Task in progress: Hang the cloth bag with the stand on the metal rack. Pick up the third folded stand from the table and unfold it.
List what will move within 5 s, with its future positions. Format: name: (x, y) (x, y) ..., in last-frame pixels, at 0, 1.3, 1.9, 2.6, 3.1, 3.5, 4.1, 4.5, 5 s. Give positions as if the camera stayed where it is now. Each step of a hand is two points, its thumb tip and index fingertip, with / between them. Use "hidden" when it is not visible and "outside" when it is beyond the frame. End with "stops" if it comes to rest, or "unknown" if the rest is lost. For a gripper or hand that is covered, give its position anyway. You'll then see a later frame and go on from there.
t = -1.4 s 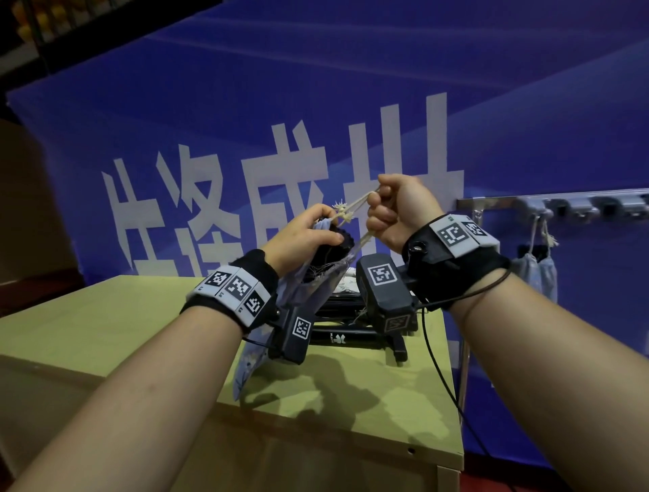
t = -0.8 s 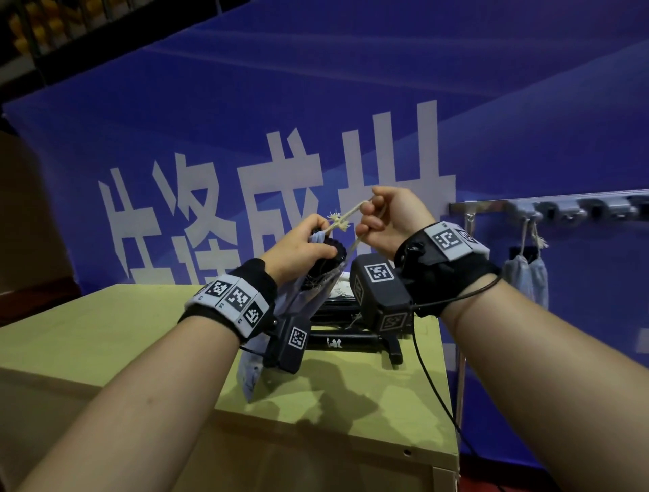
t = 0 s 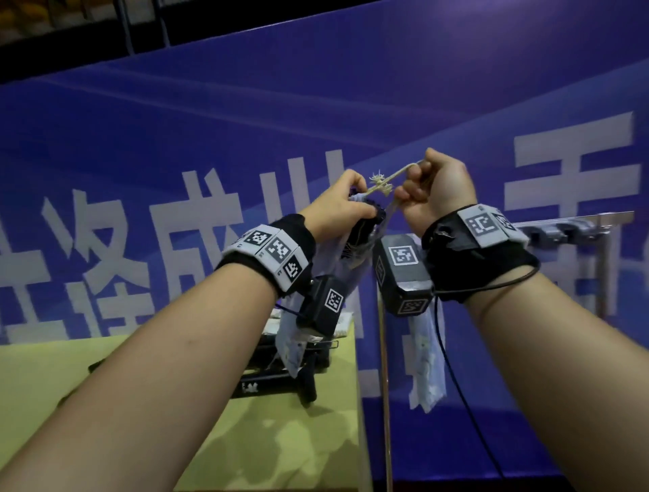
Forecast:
light blue floral drawstring bag: (330, 274) (440, 381) (464, 376) (483, 340) (472, 333) (461, 332) (440, 335) stops
left hand: (374, 211)/(365, 195) (425, 289)/(427, 289) (450, 269)/(455, 276) (461, 250)/(463, 255) (446, 240)/(448, 247) (447, 251)/(445, 259) (406, 248)/(399, 243) (296, 265)/(296, 268) (199, 347)/(204, 353)
right hand: (420, 155)/(425, 168) (432, 264)/(432, 264) (472, 277)/(467, 282) (484, 255)/(480, 261) (469, 242)/(464, 249) (462, 256)/(460, 262) (433, 253)/(432, 248) (331, 278)/(333, 275) (244, 350)/(243, 351)

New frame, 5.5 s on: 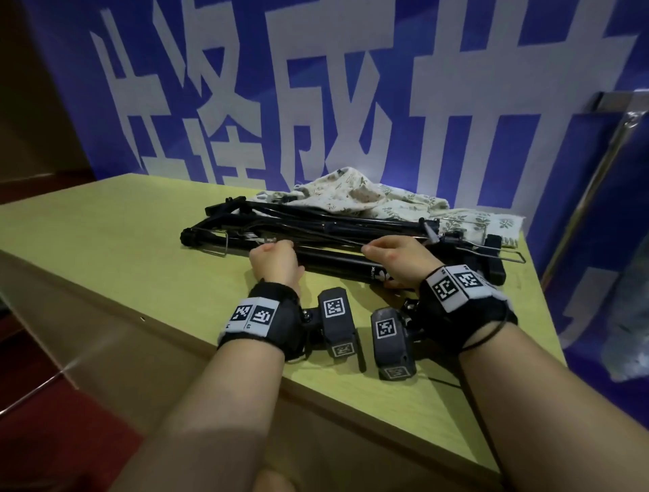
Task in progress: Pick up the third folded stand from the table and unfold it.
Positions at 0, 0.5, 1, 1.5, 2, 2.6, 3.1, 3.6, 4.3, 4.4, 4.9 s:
black pump-like stand with T-handle: (335, 264) (338, 265) (337, 251) (337, 245) (337, 239) (347, 220) (364, 226) (373, 226) (390, 211) (390, 215) (393, 220)
left hand: (291, 250)/(286, 243) (288, 248)/(288, 247) (297, 236)/(284, 235) (303, 234)/(289, 233) (302, 227)/(288, 228) (303, 220)/(309, 217) (305, 213)/(319, 210) (315, 219)/(327, 210) (264, 206)/(218, 242) (268, 205)/(201, 237) (262, 210)/(201, 209)
right hand: (365, 243)/(362, 248) (381, 239)/(378, 238) (400, 233)/(392, 235) (401, 234)/(396, 238) (407, 221)/(397, 225) (398, 210)/(389, 225) (416, 206)/(399, 212) (421, 205)/(411, 205) (461, 203)/(445, 210) stops

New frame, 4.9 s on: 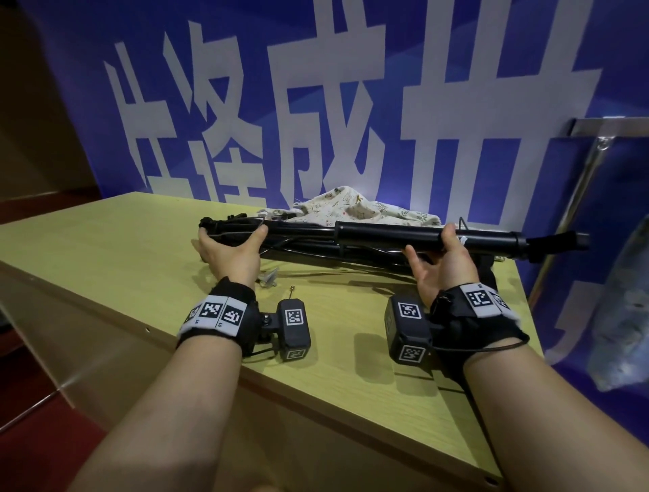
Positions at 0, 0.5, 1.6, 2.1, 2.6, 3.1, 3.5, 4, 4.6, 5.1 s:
black pump-like stand with T-handle: (383, 235) (390, 238) (401, 234) (402, 234) (395, 236) (401, 232) (402, 230) (385, 233) (360, 229) (340, 240)
left hand: (263, 226)/(205, 226) (225, 205)/(196, 231) (314, 222)/(280, 202) (285, 196)/(288, 219) (298, 197)/(301, 213) (333, 208)/(294, 189) (362, 221)/(364, 221) (327, 215)/(347, 221) (302, 224)/(315, 226) (295, 225)/(304, 236)
right hand: (443, 222)/(435, 230) (440, 223)/(431, 229) (434, 218)/(425, 231) (435, 220)/(429, 232) (419, 222)/(411, 236) (422, 221)/(411, 231) (425, 218)/(413, 226) (409, 219)/(388, 244) (400, 227)/(394, 244) (431, 224)/(448, 220)

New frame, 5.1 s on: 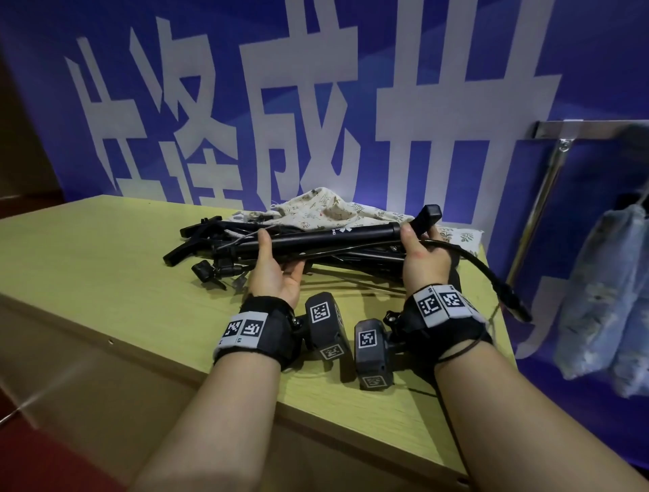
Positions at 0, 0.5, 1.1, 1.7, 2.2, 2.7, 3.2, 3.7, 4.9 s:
black pump-like stand with T-handle: (314, 241) (267, 240) (257, 240) (262, 239) (256, 234) (254, 232) (254, 234) (258, 235) (170, 259)
left hand: (268, 227)/(279, 239) (316, 235)/(320, 232) (306, 231)/(307, 232) (308, 231)/(302, 235) (332, 238)/(331, 230) (331, 242)/(327, 230) (330, 238)/(326, 229) (329, 238)/(326, 229) (230, 248)/(232, 242)
right hand: (404, 224)/(421, 220) (389, 216)/(374, 232) (374, 230)/(371, 237) (374, 228)/(371, 238) (372, 232)/(372, 243) (357, 243)/(360, 238) (356, 242)/(356, 234) (355, 243)/(357, 234) (335, 195)/(331, 205)

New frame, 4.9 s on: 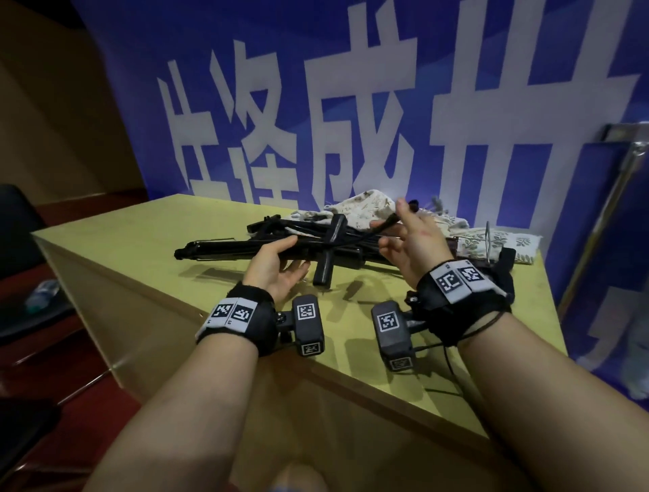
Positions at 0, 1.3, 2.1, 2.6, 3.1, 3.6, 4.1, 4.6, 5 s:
black pump-like stand with T-handle: (253, 250) (222, 256) (210, 255) (243, 263) (256, 268) stops
small metal needle: hidden (318, 286) hidden hidden (411, 238) (407, 250) (401, 254) stops
left hand: (299, 243)/(298, 238) (312, 199)/(299, 203) (284, 205)/(287, 194) (350, 221)/(360, 235) (396, 243)/(404, 244) (390, 245)/(394, 245) (390, 248)/(395, 246) stops
right hand: (395, 199)/(390, 208) (311, 235)/(309, 239) unknown

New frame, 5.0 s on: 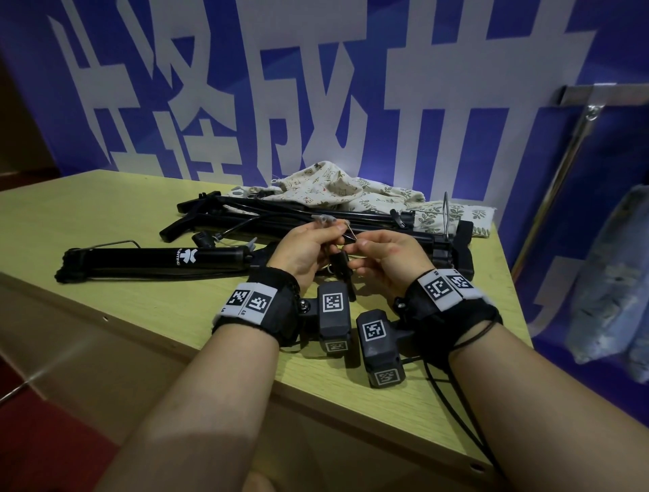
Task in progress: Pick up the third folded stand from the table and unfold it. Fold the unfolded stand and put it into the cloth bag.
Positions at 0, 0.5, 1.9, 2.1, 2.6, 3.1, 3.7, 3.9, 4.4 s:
black pump-like stand with T-handle: (170, 261) (175, 260) (183, 260) (190, 260) (206, 262) (226, 268) (246, 242) (271, 184) (374, 131)
left hand: (344, 227)/(348, 223) (350, 233)/(351, 230) (346, 219)/(342, 211) (350, 204)/(357, 206) (313, 212)/(305, 220) (344, 248)/(313, 259) (334, 89)/(328, 163) outside/(300, 50) outside/(270, 31)
right hand: (359, 241)/(353, 239) (361, 239)/(359, 238) (356, 242)/(345, 241) (371, 229)/(363, 226) (396, 220)/(389, 219) (414, 209)/(407, 211) (414, 143)/(402, 143) (409, 128)/(398, 132) (387, 166)/(372, 191)

